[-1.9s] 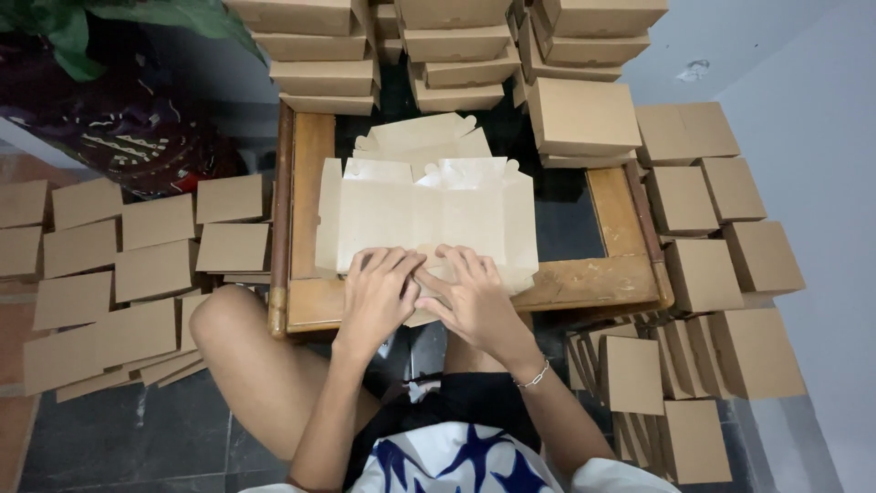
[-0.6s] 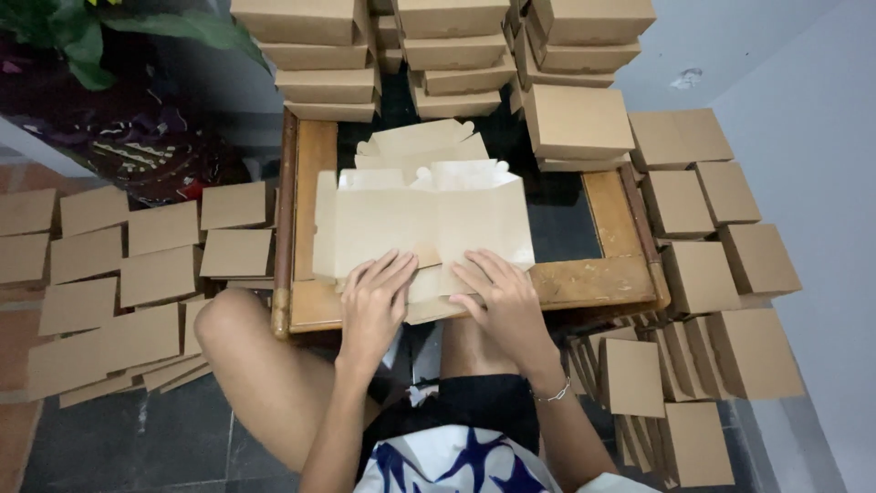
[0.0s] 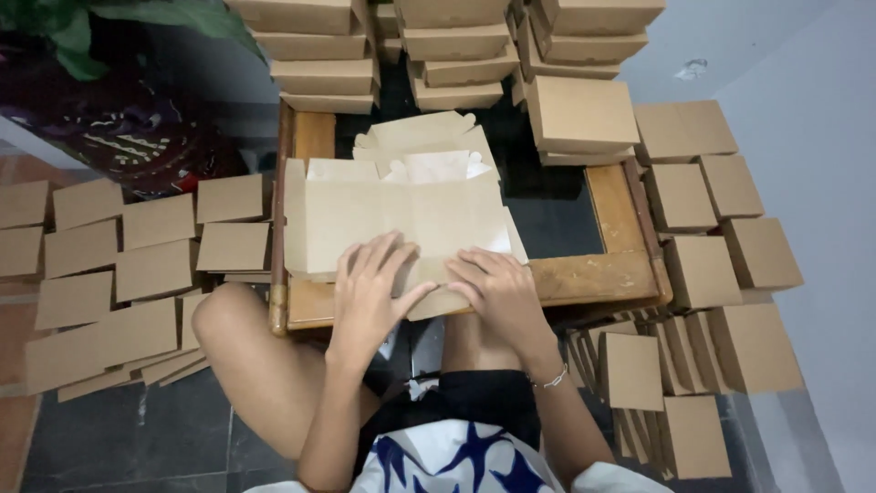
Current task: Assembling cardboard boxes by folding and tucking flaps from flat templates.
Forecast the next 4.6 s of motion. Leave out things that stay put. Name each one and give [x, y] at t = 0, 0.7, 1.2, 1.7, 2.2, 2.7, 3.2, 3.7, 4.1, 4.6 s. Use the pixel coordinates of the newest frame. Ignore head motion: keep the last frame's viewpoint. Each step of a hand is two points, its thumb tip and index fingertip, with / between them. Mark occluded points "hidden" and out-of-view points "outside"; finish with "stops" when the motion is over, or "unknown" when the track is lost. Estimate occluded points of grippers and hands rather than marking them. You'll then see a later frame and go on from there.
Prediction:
left hand: [437, 285]/[416, 247] [430, 255]/[428, 257] [420, 275]/[425, 241] [428, 280]/[432, 250] [430, 275]/[430, 248] [430, 278]/[430, 249] [419, 275]/[422, 245] [417, 273]/[425, 245] [416, 275]/[425, 245] [410, 270]/[422, 244]
right hand: [449, 287]/[452, 266] [456, 251]/[457, 249] [462, 240]/[467, 216] [469, 258]/[480, 231] [449, 283]/[465, 244] [429, 299]/[441, 252] [412, 294]/[419, 258] [449, 286]/[448, 256] [461, 287]/[468, 251] [472, 288]/[476, 244]

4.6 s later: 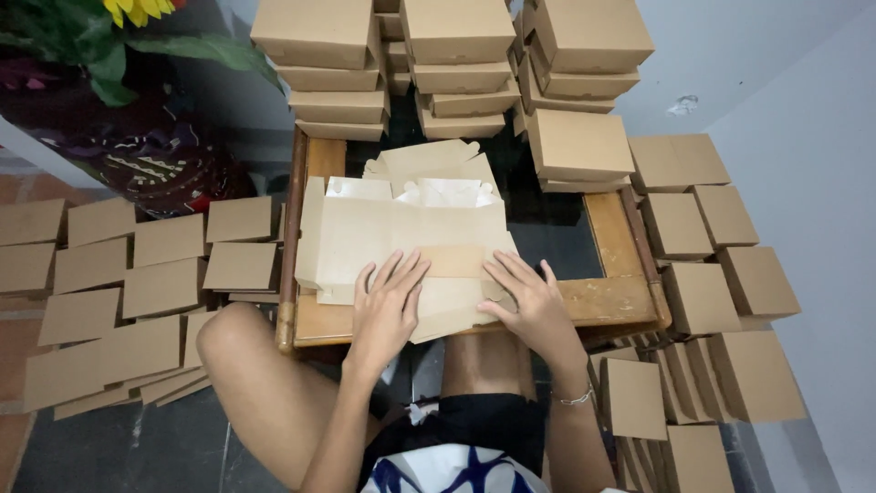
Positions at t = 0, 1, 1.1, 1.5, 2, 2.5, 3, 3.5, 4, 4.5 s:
flat brown cardboard box template: [404, 237] [384, 234] stops
left hand: [418, 288]/[430, 263] [473, 313]/[463, 280] [475, 320]/[471, 275] [475, 318]/[467, 277] [476, 321]/[468, 277] [473, 319]/[463, 277] [476, 322]/[466, 276] [476, 320]/[458, 269] [471, 317]/[454, 260] [472, 326]/[452, 258]
right hand: [477, 306]/[482, 263] [472, 294]/[465, 282] [472, 288]/[469, 285] [475, 279]/[481, 270] [481, 286]/[479, 284] [482, 298]/[477, 276] [476, 308]/[477, 281] [466, 308]/[469, 282] [458, 305]/[460, 280] [453, 304]/[457, 279]

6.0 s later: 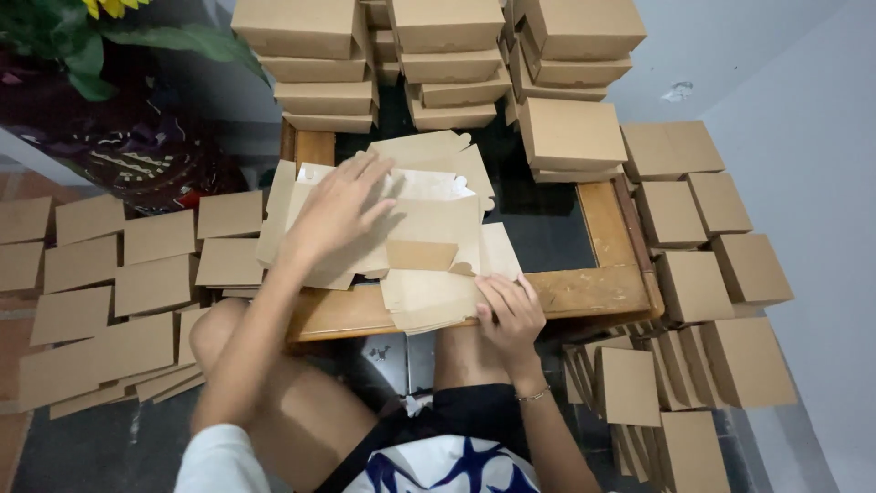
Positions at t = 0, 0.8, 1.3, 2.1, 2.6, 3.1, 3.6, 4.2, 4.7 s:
flat brown cardboard box template: [379, 225] [374, 204] [361, 145] [469, 225] [461, 217] [469, 238] stops
left hand: [389, 205]/[392, 165] [381, 170]/[374, 166] [300, 158]/[286, 163] [396, 279]/[348, 238] [368, 274]/[380, 246] [395, 269]/[397, 268] [388, 268]/[396, 263] [376, 263]/[385, 246] [376, 266]/[380, 260]
right hand: [471, 304]/[474, 277] [474, 295]/[470, 283] [437, 304]/[459, 264] [551, 198]/[581, 159] [445, 278]/[448, 238] [433, 292]/[437, 264] [398, 311]/[391, 277] [394, 312]/[387, 270] [394, 311]/[391, 269]

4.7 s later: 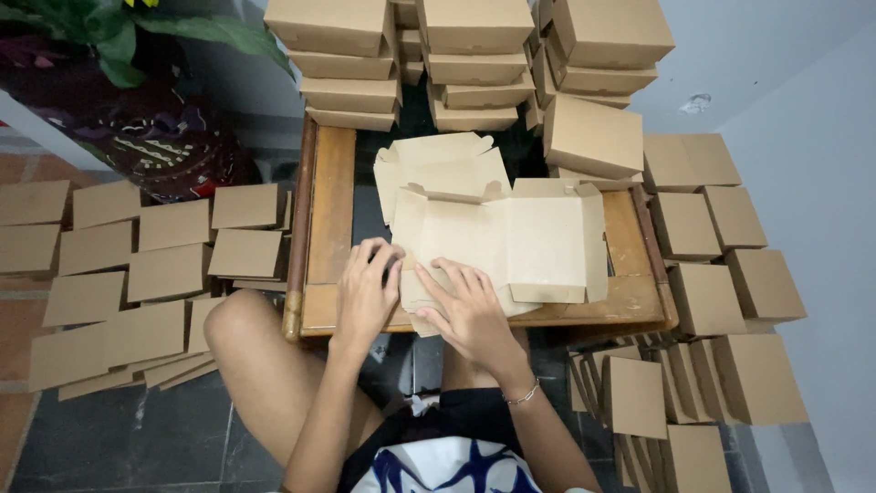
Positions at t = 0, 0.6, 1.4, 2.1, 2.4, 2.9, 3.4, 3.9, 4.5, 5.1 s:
flat brown cardboard box template: [495, 242] [492, 242] [493, 243] [495, 242] [494, 242] [494, 240] [488, 236] [483, 233] stops
left hand: [398, 266]/[402, 260] [372, 275]/[401, 264] [371, 278]/[401, 264] [399, 272]/[402, 266] [412, 279]/[421, 271] [430, 284]/[427, 277] [425, 264]/[417, 269] [419, 261]/[404, 261] [416, 262]/[416, 260] [406, 253]/[401, 265]
right hand: [416, 312]/[415, 270] [410, 312]/[406, 274] [393, 307]/[390, 275] [427, 306]/[422, 268] [433, 304]/[428, 279] [439, 281]/[433, 276] [467, 263]/[467, 262] [466, 270]/[468, 247] [451, 269]/[456, 234] [418, 265]/[422, 229]

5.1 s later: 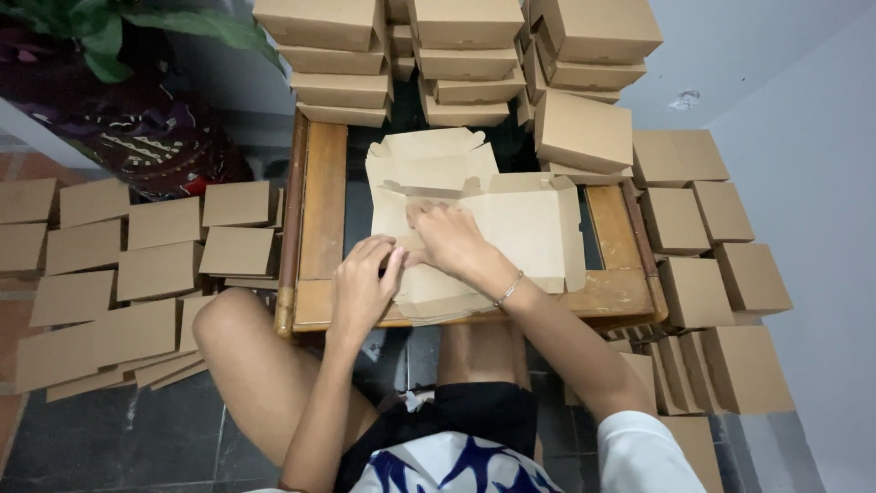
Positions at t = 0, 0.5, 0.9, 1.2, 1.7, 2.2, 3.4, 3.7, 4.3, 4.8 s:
flat brown cardboard box template: [475, 230] [474, 231] [476, 231] [478, 234] [477, 232] [457, 234] [442, 233] stops
left hand: [400, 251]/[396, 263] [403, 257]/[395, 265] [407, 259]/[400, 261] [408, 261]/[400, 253] [410, 260]/[401, 256] [391, 254]/[381, 263] [430, 272]/[426, 269] [430, 282]/[431, 276] [431, 281]/[431, 274] [426, 282]/[419, 252]
right hand: [412, 263]/[417, 227] [409, 267]/[422, 226] [437, 276]/[454, 231] [456, 280]/[475, 234] [476, 306]/[475, 255] [460, 307]/[457, 270] [458, 272]/[467, 256] [463, 278]/[470, 260] [456, 277]/[468, 261] [431, 270]/[444, 247]

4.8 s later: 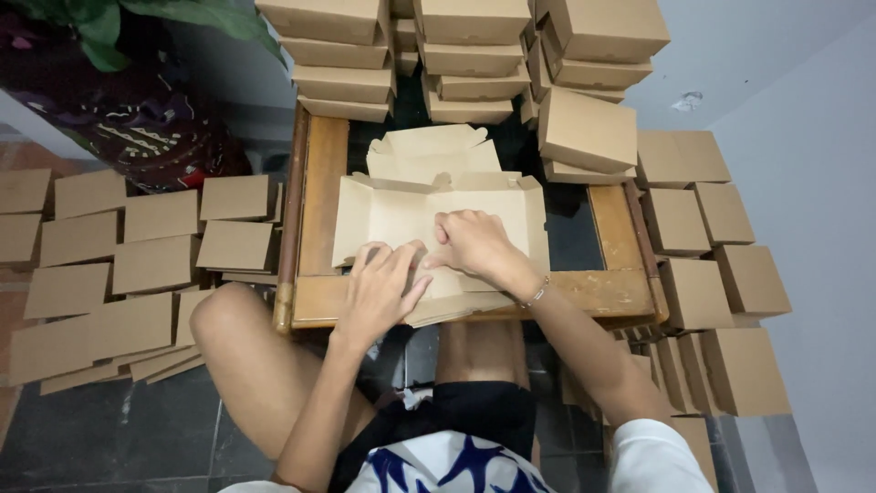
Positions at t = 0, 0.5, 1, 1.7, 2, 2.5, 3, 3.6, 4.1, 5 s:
flat brown cardboard box template: [441, 229] [441, 230] [446, 226] [423, 235] [410, 234] [409, 234] [414, 231] stops
left hand: [429, 279]/[422, 248] [427, 277]/[420, 262] [427, 280]/[421, 265] [358, 300]/[381, 282] [388, 291]/[390, 272] [452, 291]/[451, 286] [453, 278]/[450, 282] [453, 261]/[443, 267] [449, 263]/[448, 266] [449, 257]/[449, 261]
right hand: [434, 267]/[447, 243] [429, 270]/[453, 245] [468, 276]/[490, 249] [467, 303]/[463, 278] [458, 306]/[458, 292] [459, 292]/[457, 286] [467, 270]/[466, 276] [489, 264]/[495, 264] [492, 268]/[500, 254] [450, 269]/[464, 240]

